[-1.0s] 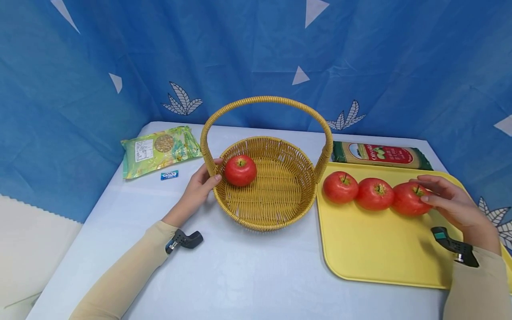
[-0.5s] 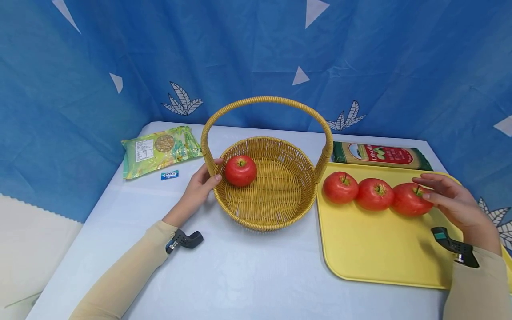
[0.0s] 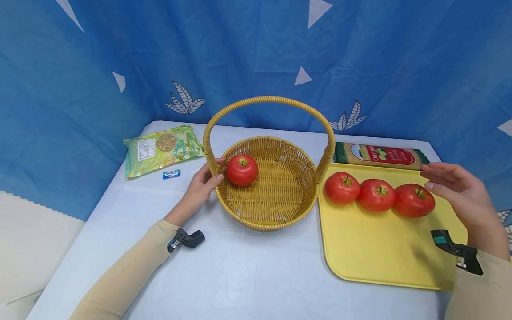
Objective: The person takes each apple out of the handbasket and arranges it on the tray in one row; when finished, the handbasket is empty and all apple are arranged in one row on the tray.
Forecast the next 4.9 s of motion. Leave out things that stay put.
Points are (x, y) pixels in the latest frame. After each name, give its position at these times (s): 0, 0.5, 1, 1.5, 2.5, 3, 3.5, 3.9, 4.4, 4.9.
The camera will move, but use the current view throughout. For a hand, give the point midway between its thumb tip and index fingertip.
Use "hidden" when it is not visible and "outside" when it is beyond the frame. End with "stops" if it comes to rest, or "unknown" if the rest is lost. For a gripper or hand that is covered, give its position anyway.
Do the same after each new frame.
right hand: (427, 175) (372, 181) (289, 187) (246, 163) (233, 162) (238, 169) (239, 170) (240, 172) (240, 174) (241, 176)

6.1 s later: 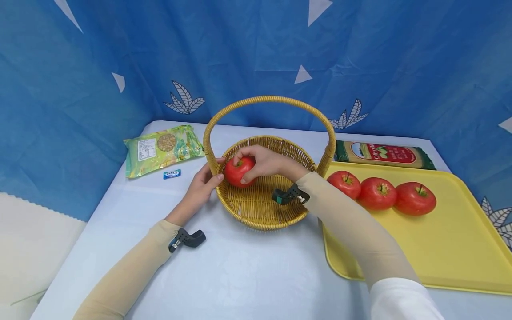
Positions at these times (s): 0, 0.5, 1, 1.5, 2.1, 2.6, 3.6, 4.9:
red apple: (239, 172) (249, 174) (272, 188) (314, 201) (367, 207) (410, 208) (466, 200) (451, 203)
right hand: (238, 174) (247, 176) (272, 194) (317, 210) (374, 214) (414, 212) (475, 194) (458, 200)

